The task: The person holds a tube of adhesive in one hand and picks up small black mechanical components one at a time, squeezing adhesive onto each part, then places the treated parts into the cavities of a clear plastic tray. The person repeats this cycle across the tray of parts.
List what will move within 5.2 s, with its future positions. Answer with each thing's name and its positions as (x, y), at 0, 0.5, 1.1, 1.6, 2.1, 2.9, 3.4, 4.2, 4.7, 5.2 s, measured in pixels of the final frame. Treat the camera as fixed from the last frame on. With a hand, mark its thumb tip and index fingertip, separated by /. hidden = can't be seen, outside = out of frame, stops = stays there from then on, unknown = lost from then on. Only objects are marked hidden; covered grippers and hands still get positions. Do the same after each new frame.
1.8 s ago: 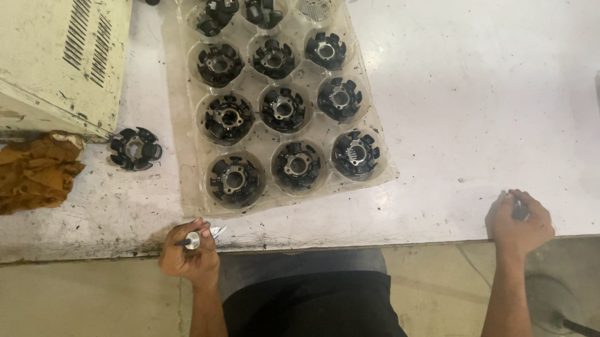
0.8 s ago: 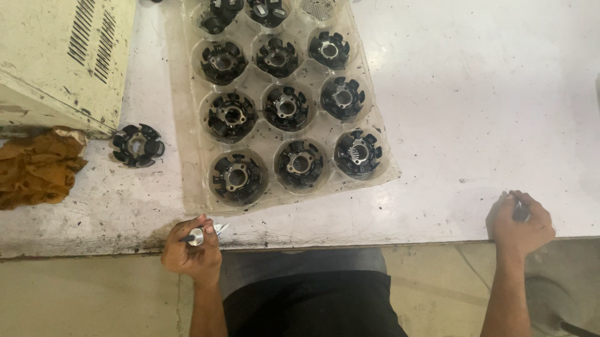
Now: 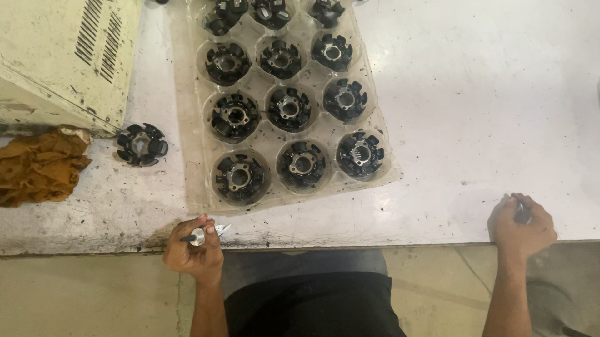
white and blue adhesive tube: (204, 235) (204, 235) (197, 223) (192, 205) (195, 190) (245, 205) (329, 203) (52, 198) (40, 203) (40, 203)
clear plastic tray of parts: (279, 58) (279, 58) (279, 58) (277, 58) (277, 57) (289, 60) (319, 62) (322, 60) (319, 69) (315, 75)
left hand: (208, 218)/(203, 222) (208, 219)/(202, 216) (198, 212)/(199, 204) (179, 190)/(196, 186) (178, 159)/(200, 168) (239, 185)/(249, 182) (345, 197)/(345, 190) (26, 158)/(1, 169) (209, 63)/(193, 38) outside
right hand: (514, 199)/(514, 191) (516, 198)/(515, 190) (471, 184)/(475, 181) (395, 143)/(389, 132) (384, 130)/(373, 126) (404, 109)/(404, 106) (404, 176)/(420, 163) (423, 161)/(443, 148) (442, 154)/(437, 143) (432, 153)/(430, 149)

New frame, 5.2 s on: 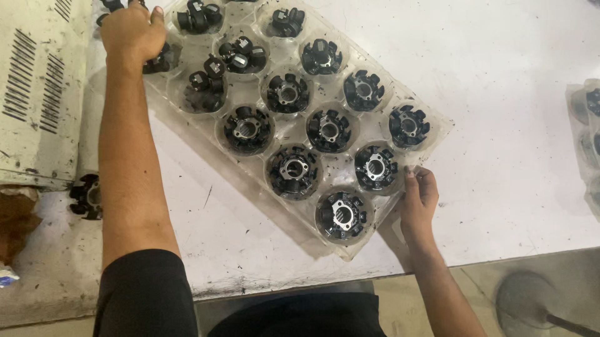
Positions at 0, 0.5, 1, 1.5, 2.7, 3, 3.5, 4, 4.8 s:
white and blue adhesive tube: (6, 275) (6, 275) (6, 275) (6, 275) (6, 275) outside outside (57, 315) (348, 256)
clear plastic tray of parts: (288, 94) (291, 97) (303, 118) (330, 159) (333, 166) stops
left hand: outside/(149, 1) (149, 41)/(152, 38) (149, 110)/(148, 112) (169, 198)/(172, 195) outside (31, 237)/outside (10, 248)/outside (69, 302)/(42, 283) (253, 239)/(258, 219)
right hand: (410, 168)/(409, 163) (423, 145)/(419, 141) (433, 125)/(429, 121) (454, 124)/(465, 117) (272, 261)/(265, 248) (264, 289)/(260, 283) (276, 302)/(276, 296) (277, 314)/(279, 307) (354, 269)/(363, 255)

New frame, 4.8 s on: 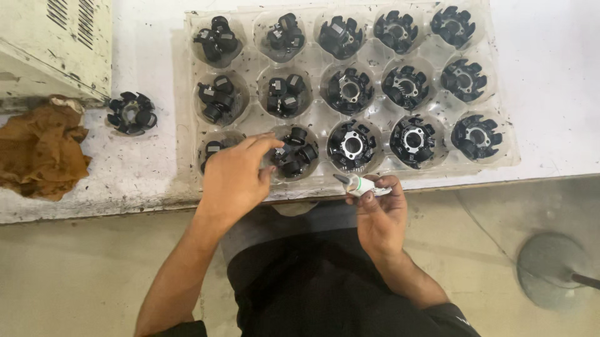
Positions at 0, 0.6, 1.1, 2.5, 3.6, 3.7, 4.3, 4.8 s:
white and blue adhesive tube: (364, 186) (356, 195) (366, 219) (363, 225) (368, 222) (364, 222) (359, 219) (385, 212)
small black coil component: (280, 154) (267, 173) (295, 188) (302, 193) (312, 204) (311, 205) (309, 204) (270, 162)
left hand: (272, 167)/(277, 146) (279, 189)/(272, 155) (302, 200)/(290, 172) (310, 209)/(301, 174) (308, 218)/(310, 190) (307, 218)/(311, 191) (298, 215)/(310, 196) (277, 174)/(267, 150)
right hand: (370, 197)/(379, 184) (361, 204)/(380, 196) (366, 224)/(389, 228) (370, 227)/(377, 238) (369, 221)/(392, 234) (368, 221)/(386, 233) (365, 223)/(379, 234) (381, 216)/(408, 227)

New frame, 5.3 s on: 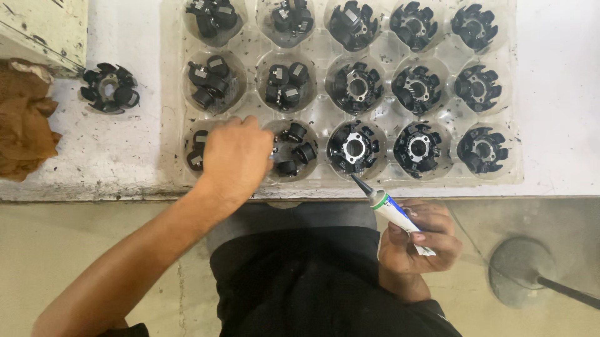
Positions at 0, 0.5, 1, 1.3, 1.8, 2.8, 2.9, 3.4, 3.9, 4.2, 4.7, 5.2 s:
white and blue adhesive tube: (396, 215) (401, 211) (400, 209) (392, 210) (411, 228) (343, 230) (341, 231) (345, 234) (353, 234) (351, 234) (348, 234) (373, 223)
small black coil component: (287, 168) (287, 168) (287, 168) (289, 168) (281, 165) (277, 205) (279, 206) (282, 205) (289, 210) (298, 218) (294, 217) (282, 205)
left hand: (266, 164)/(259, 147) (293, 174)/(306, 168) (277, 162)/(283, 153) (289, 177)/(294, 163) (276, 177)/(276, 154) (284, 215)/(276, 185) (285, 216)/(278, 186) (292, 219)/(282, 185) (299, 225)/(292, 189) (294, 232)/(302, 201) (288, 229)/(299, 202) (287, 214)/(281, 184)
right hand: (396, 222)/(421, 232) (402, 218)/(425, 230) (401, 218)/(423, 229) (393, 217)/(416, 227) (406, 233)/(430, 242) (349, 230)/(369, 244) (350, 232)/(367, 246) (353, 242)/(365, 251) (354, 239)/(375, 249) (354, 241)/(375, 252) (354, 236)/(370, 249) (374, 229)/(400, 241)

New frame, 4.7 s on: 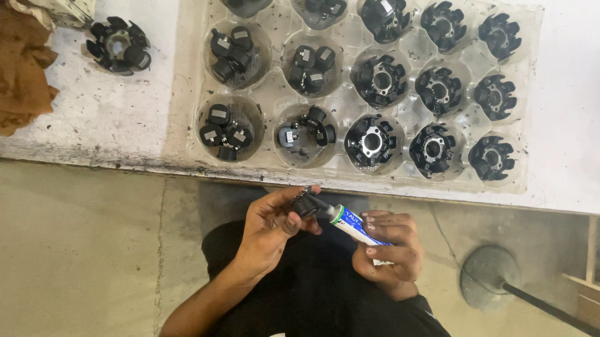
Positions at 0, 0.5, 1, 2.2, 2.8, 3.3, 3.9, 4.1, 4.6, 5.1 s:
white and blue adhesive tube: (353, 227) (380, 219) (407, 220) (380, 212) (373, 221) (360, 229) (358, 230) (359, 230) (371, 233) (362, 228)
small black coil component: (305, 205) (297, 191) (309, 156) stops
small black coil component: (315, 117) (315, 117) (315, 117) hidden (293, 194) (301, 194) (306, 193) (306, 191) (314, 201) (314, 204)
left hand: (295, 217)/(307, 190) (297, 201)/(293, 170) (288, 160)/(310, 147) (315, 120)/(311, 100) (303, 207)/(280, 180) (303, 203)/(302, 175) (309, 208)/(308, 173) (308, 207)/(307, 172) (317, 217)/(316, 182) (307, 219)/(317, 190)
right hand: (358, 230)/(375, 245) (380, 225)/(405, 239) (405, 225)/(429, 240) (381, 218)/(402, 229) (372, 225)/(400, 235) (363, 225)/(385, 247) (364, 233)/(378, 249) (366, 232)/(379, 250) (367, 233)/(392, 252) (366, 227)/(385, 248)

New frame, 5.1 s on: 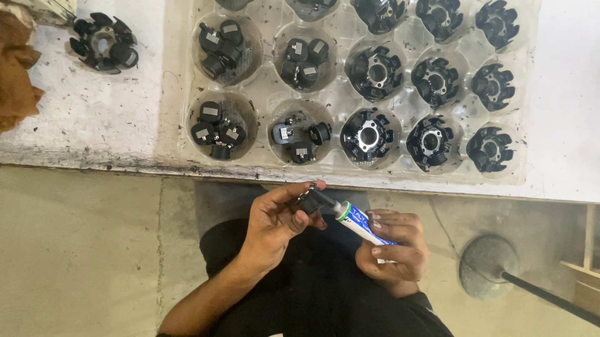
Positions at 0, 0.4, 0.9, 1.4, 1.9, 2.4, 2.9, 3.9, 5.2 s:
white and blue adhesive tube: (359, 224) (354, 225) (413, 217) (409, 217) (406, 214) (402, 211) (399, 209) (366, 228) (350, 231)
small black coil component: (309, 201) (305, 203) (285, 91) (300, 108) (296, 117) (297, 112) stops
small black coil component: (319, 133) (319, 133) (319, 133) (319, 133) (319, 133) (319, 133) (309, 158) (293, 199) (296, 194)
left hand: (303, 216)/(312, 186) (291, 212)/(310, 193) (277, 106)/(281, 77) (280, 97)/(298, 99) (274, 100)/(279, 105) (285, 104)/(298, 105) (315, 138)/(324, 122) (300, 207)/(279, 184) (303, 208)/(297, 174)
right hand: (363, 222)/(382, 243) (361, 227)/(379, 245) (412, 223)/(439, 239) (406, 220)/(429, 238) (404, 218)/(427, 234) (401, 215)/(421, 229) (400, 214)/(420, 228) (364, 231)/(392, 242) (353, 239)/(371, 250)

